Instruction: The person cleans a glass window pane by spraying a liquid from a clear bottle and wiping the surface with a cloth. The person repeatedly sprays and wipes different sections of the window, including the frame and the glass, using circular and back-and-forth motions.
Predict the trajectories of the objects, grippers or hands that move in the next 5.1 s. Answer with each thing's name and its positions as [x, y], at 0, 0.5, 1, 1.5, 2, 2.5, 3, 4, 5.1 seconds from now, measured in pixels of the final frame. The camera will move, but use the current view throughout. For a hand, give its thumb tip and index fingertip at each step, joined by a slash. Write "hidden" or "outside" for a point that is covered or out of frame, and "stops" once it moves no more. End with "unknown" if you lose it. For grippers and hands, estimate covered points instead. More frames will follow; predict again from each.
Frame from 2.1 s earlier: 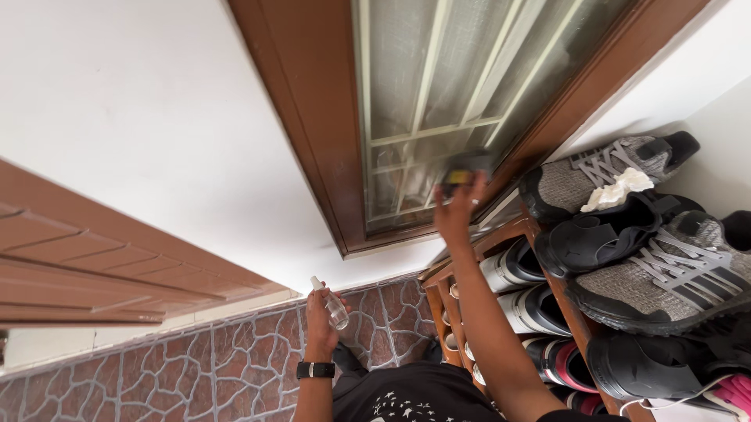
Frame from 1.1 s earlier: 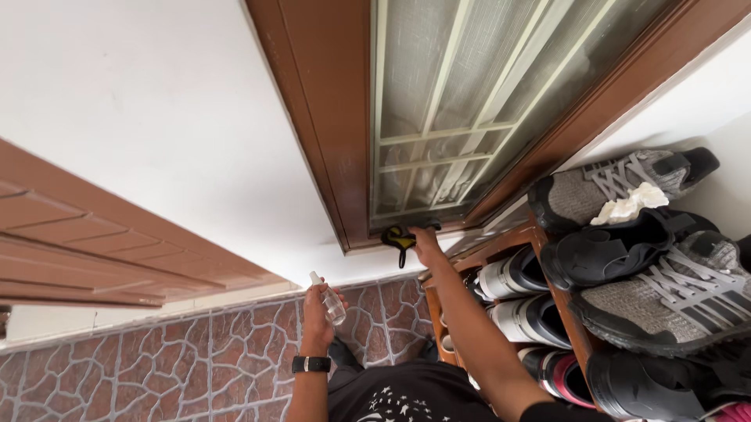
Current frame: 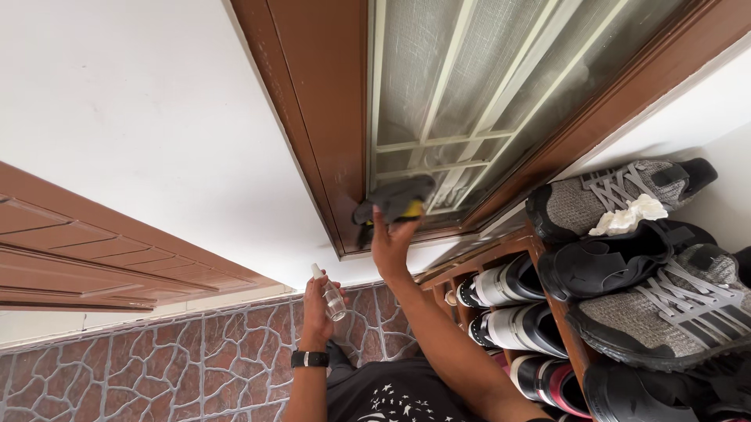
gray and yellow cloth: [394, 202] [378, 232] [463, 189] [487, 180] [515, 168] [453, 176] [441, 171] [418, 153] [451, 204]
left hand: [324, 276]/[326, 270] [322, 279]/[323, 273] [327, 280]/[327, 276] [331, 277]/[322, 270] [339, 279]/[307, 256] [328, 289]/[286, 253] [334, 284]/[304, 245] [336, 297]/[311, 255] [332, 289]/[303, 253]
right hand: [376, 215]/[401, 198] [380, 241]/[391, 220] [442, 204]/[470, 190] [463, 188]/[491, 178] [485, 179]/[517, 166] [441, 191]/[456, 171] [436, 196]/[447, 164] [421, 182]/[436, 147] [433, 199]/[470, 204]

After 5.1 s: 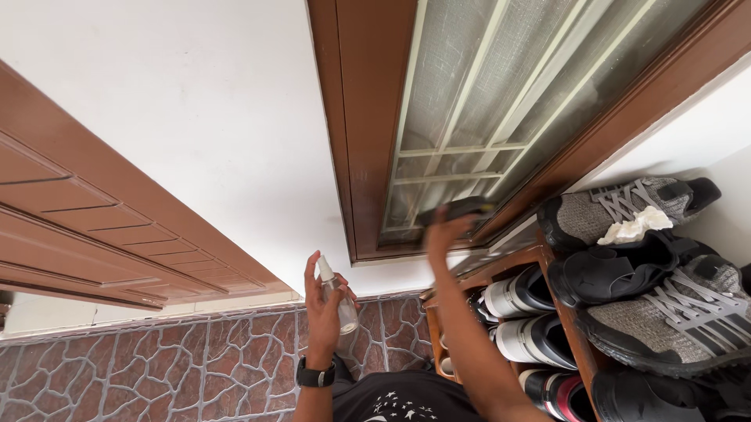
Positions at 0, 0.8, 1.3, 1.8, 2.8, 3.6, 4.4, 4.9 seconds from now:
gray and yellow cloth: [458, 212] [386, 227] [455, 155] [394, 174] [395, 161] [462, 125] [491, 149] [415, 180]
right hand: [441, 207]/[476, 214] [385, 242]/[391, 215] [439, 179]/[461, 150] [388, 203]/[405, 168] [392, 193]/[397, 148] [434, 157]/[465, 124] [463, 172]/[495, 148] [419, 203]/[429, 174]

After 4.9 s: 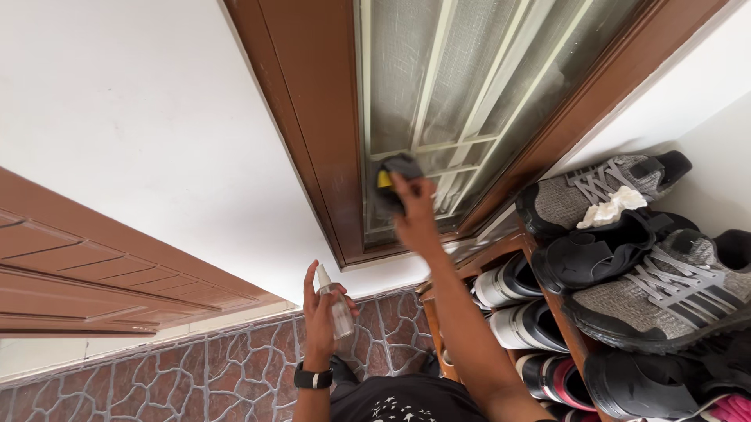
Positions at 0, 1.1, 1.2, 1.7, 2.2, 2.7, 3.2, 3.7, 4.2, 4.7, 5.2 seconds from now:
small clear spray bottle: [337, 305] [317, 308] [322, 306] [309, 311] [305, 311] [313, 309] [314, 306] [318, 301] [317, 311] [341, 302] [379, 285]
gray and yellow cloth: [395, 179] [451, 199] [401, 204] [443, 201] [477, 198] [461, 185] [391, 198] [449, 155] [540, 120] [498, 106] [377, 111]
left hand: [332, 293]/[313, 261] [308, 292]/[293, 268] [316, 289]/[299, 264] [297, 296]/[291, 281] [281, 297]/[290, 281] [292, 293]/[284, 276] [308, 294]/[270, 275] [311, 287]/[279, 264] [311, 294]/[283, 273] [339, 287]/[311, 257] [377, 276]/[342, 244]
right hand: [403, 202]/[408, 172] [427, 199]/[465, 198] [385, 214]/[419, 201] [423, 199]/[465, 205] [456, 200]/[503, 195] [439, 197]/[472, 183] [382, 213]/[407, 188] [427, 172]/[460, 155] [504, 136]/[546, 112] [483, 131]/[499, 107] [384, 157]/[385, 102]

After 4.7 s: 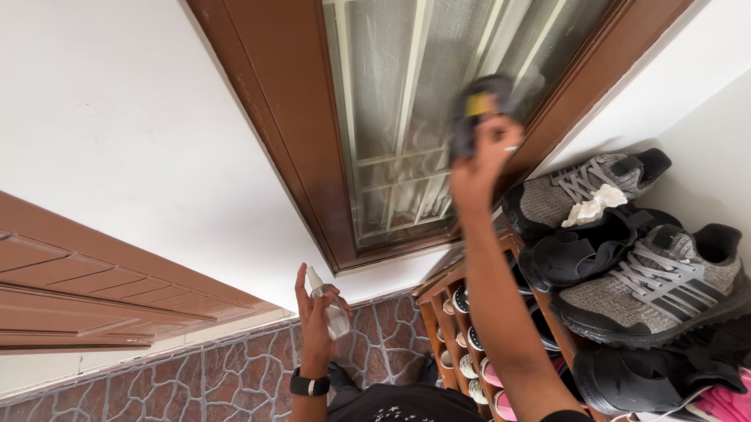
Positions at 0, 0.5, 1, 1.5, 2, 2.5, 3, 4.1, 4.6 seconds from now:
small clear spray bottle: [331, 308] [367, 291] [367, 328] [321, 336] [291, 341] [289, 347] [311, 351] [294, 360] [276, 355]
gray and yellow cloth: [479, 111] [358, 119] [507, 137] [376, 210] [327, 208] [340, 250] [295, 134] [365, 291] [353, 278]
left hand: [328, 293]/[301, 264] [366, 282]/[331, 251] [363, 313]/[328, 291] [316, 323]/[282, 300] [286, 329]/[253, 309] [282, 333]/[250, 314] [302, 337]/[273, 317] [283, 348]/[258, 330] [266, 344]/[240, 327]
right hand: [465, 136]/[479, 112] [368, 164]/[364, 110] [477, 144]/[527, 136] [370, 221]/[389, 196] [316, 227]/[326, 204] [339, 253]/[346, 240] [310, 174]/[296, 135] [368, 276]/[364, 272] [359, 265]/[352, 260]

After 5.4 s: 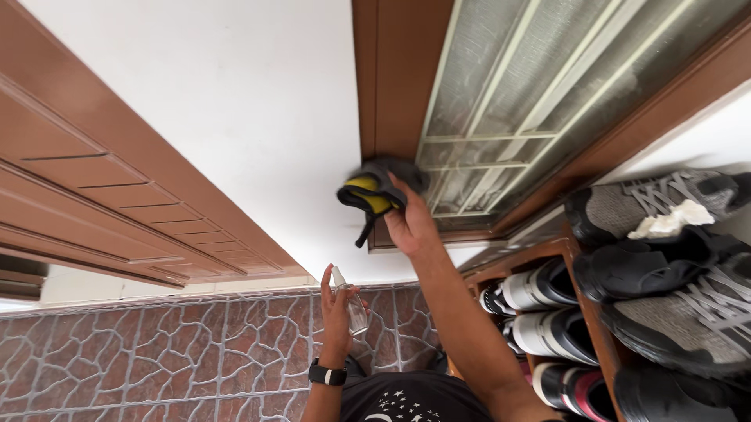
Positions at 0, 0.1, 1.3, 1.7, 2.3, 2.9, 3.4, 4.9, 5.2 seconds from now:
small clear spray bottle: [352, 305] [358, 310] [309, 328] [311, 314] [340, 309] [367, 322] [362, 329] [370, 315] [370, 309]
gray and yellow cloth: [380, 189] [400, 154] [396, 256] [390, 246] [392, 206] [376, 147] [464, 235] [425, 189] [475, 218]
left hand: [352, 288]/[330, 264] [353, 291]/[335, 269] [302, 313]/[279, 295] [306, 300]/[284, 280] [334, 290]/[317, 271] [363, 302]/[347, 280] [357, 309]/[339, 288] [362, 296]/[343, 278] [364, 292]/[342, 276]
right hand: [398, 176]/[386, 171] [397, 159]/[410, 137] [397, 246]/[397, 241] [389, 233]/[384, 229] [397, 196]/[389, 195] [368, 180]/[381, 148] [451, 230]/[467, 219] [418, 205]/[429, 190] [462, 225]/[478, 211]

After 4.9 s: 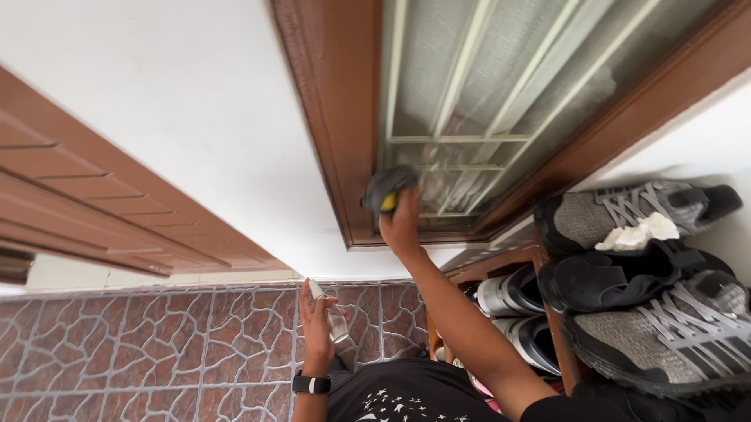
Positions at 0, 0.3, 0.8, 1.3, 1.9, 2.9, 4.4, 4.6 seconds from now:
small clear spray bottle: [333, 316] [334, 311] [334, 311] [330, 305] [328, 309] [323, 316] [342, 323] [349, 328]
gray and yellow cloth: [388, 189] [445, 217] [431, 222] [405, 235] [395, 240] [495, 213] [368, 183] [434, 176]
left hand: [325, 298]/[307, 279] [326, 294]/[306, 278] [326, 294]/[306, 273] [322, 288]/[305, 271] [322, 291]/[306, 273] [321, 299]/[302, 273] [337, 303]/[324, 282] [344, 309]/[334, 286]
right hand: [382, 206]/[392, 190] [433, 224]/[449, 210] [412, 226]/[442, 218] [399, 230]/[407, 226] [392, 225]/[392, 223] [467, 208]/[491, 215] [374, 199]/[386, 180] [430, 194]/[447, 174]

